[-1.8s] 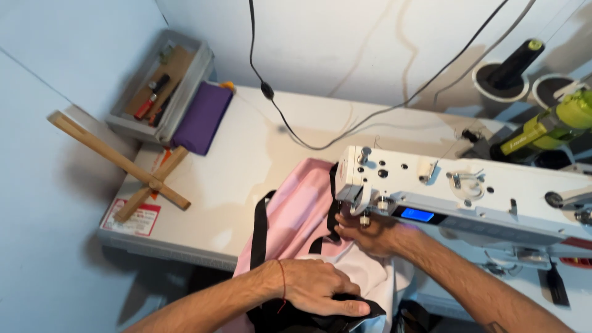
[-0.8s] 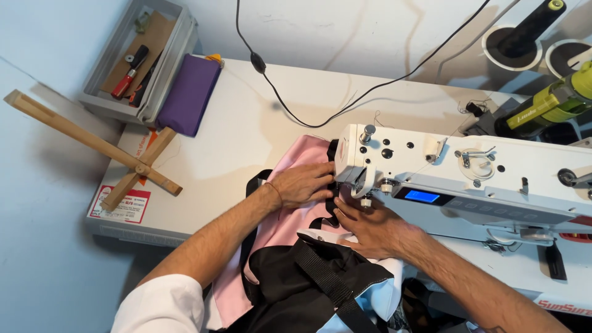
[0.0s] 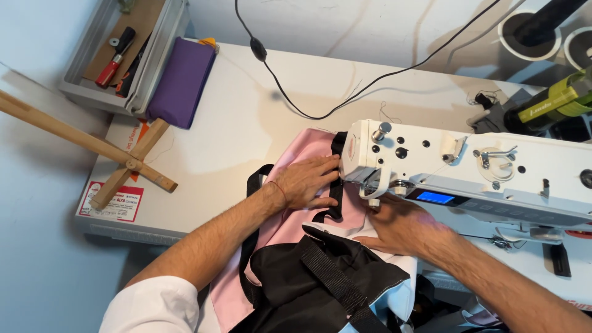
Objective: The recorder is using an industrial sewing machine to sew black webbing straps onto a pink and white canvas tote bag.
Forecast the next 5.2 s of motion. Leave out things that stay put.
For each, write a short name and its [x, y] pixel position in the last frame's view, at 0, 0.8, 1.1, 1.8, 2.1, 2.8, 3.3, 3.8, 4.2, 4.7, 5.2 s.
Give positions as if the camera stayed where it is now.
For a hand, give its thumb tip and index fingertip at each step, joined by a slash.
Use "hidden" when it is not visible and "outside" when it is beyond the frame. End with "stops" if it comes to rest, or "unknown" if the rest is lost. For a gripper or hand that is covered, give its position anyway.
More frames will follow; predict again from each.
pink, white and black tote bag with straps: [307, 248] [307, 248] [307, 247] [307, 247] [307, 247] [307, 246] [307, 241] [318, 242] [321, 241] [323, 240] [318, 234]
left hand: [336, 205]/[335, 173] [335, 208]/[336, 175] [334, 208]/[337, 173] [334, 209]/[338, 172] [333, 209]/[337, 171] [332, 208]/[338, 170] [331, 184]/[342, 159] [353, 139]/[340, 134] [352, 143]/[343, 131] stops
right hand: [357, 241]/[370, 201] [350, 244]/[341, 203] [354, 241]/[339, 202] [352, 236]/[341, 210] [349, 235]/[340, 209] [355, 232]/[343, 211] [364, 223]/[343, 207] [370, 229]/[341, 210] [379, 228]/[353, 206] [399, 201]/[356, 196] [371, 217]/[349, 199]

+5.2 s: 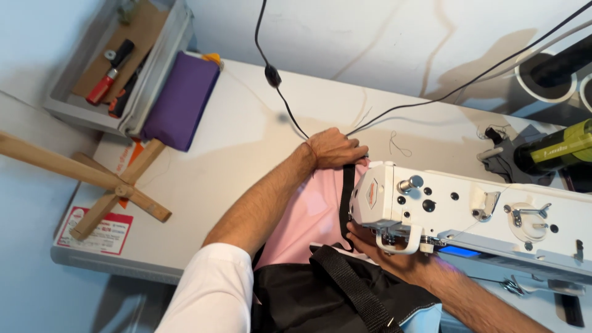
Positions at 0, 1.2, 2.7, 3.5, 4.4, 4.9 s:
pink, white and black tote bag with straps: [326, 262] [325, 256] [329, 252] [338, 257] [357, 293] [369, 281]
left hand: [366, 163]/[355, 150] [364, 156]/[358, 145] [368, 159]/[350, 146] [364, 149]/[358, 150] outside outside/[475, 281]
right hand: [382, 246]/[359, 225] [365, 248]/[357, 232] [389, 214]/[361, 212] [421, 263]/[408, 248] [462, 301]/[408, 259] outside/[499, 284]

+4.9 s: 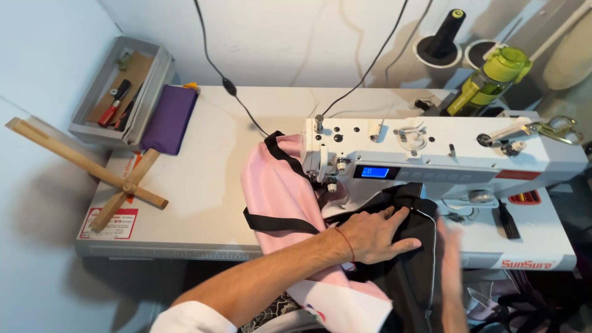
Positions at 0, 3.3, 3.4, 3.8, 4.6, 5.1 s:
pink, white and black tote bag with straps: [328, 227] [372, 241] [372, 243] [375, 241] [372, 238] [376, 237]
left hand: [419, 247]/[406, 206] [311, 236]/[311, 189] [311, 235]/[310, 188] [309, 228]/[313, 189] [280, 196]/[282, 187] [307, 207]/[313, 187]

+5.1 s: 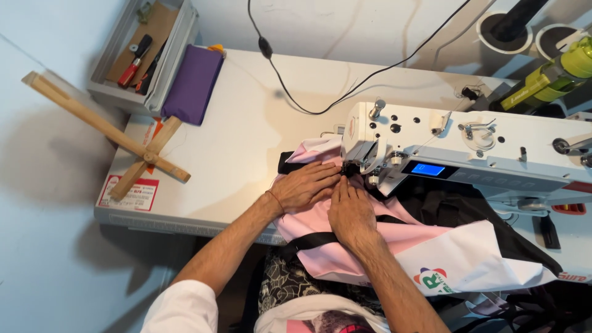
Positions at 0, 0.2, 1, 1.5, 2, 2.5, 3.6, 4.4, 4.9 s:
pink, white and black tote bag with straps: [402, 231] [402, 230] [408, 227] [403, 226] [402, 227] [397, 225] [402, 221] stops
right hand: [333, 209]/[341, 182] [328, 213]/[341, 181] [336, 222]/[352, 182] [335, 208]/[359, 178] [332, 210]/[350, 176] [321, 212]/[353, 193] [328, 212]/[347, 174] [329, 212]/[347, 171] [328, 212]/[350, 168]

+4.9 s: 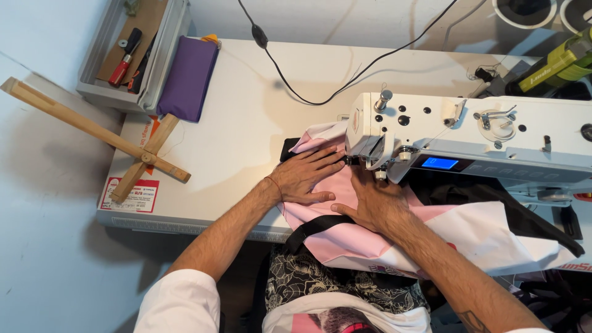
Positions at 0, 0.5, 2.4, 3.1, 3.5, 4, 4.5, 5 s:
pink, white and black tote bag with straps: [416, 214] [415, 212] [412, 227] [406, 231] [396, 220] [366, 193] [364, 176] [369, 180]
left hand: [333, 197]/[340, 163] [333, 196]/[340, 160] [336, 199]/[346, 160] [333, 160]/[335, 142] [315, 146]/[330, 134] [315, 172]/[319, 153] [333, 207]/[314, 183] [351, 203]/[336, 165]

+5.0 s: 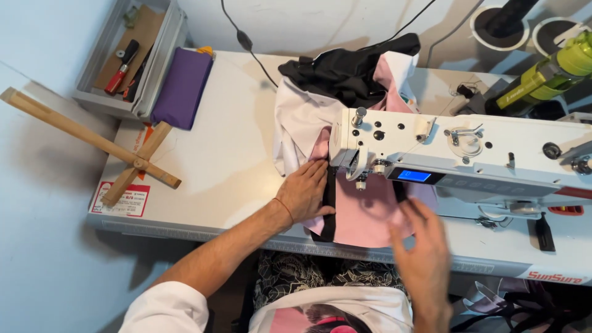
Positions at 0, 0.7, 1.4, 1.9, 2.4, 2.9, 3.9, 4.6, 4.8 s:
pink, white and black tote bag with straps: [352, 185] [351, 182] [339, 166] [330, 149] [331, 141] [330, 138] [334, 133] stops
left hand: [334, 207]/[321, 170] [307, 230]/[302, 219] [316, 207]/[320, 196] [308, 178]/[311, 175] [312, 175]/[313, 171] [312, 164]/[309, 163] [317, 168]/[313, 160] [310, 162]/[312, 159] [316, 171]/[312, 162]
right hand: [390, 221]/[405, 200] [337, 240]/[335, 220] [343, 219]/[344, 200] [350, 201]/[348, 189] [354, 199]/[353, 187] [354, 184]/[358, 178] stops

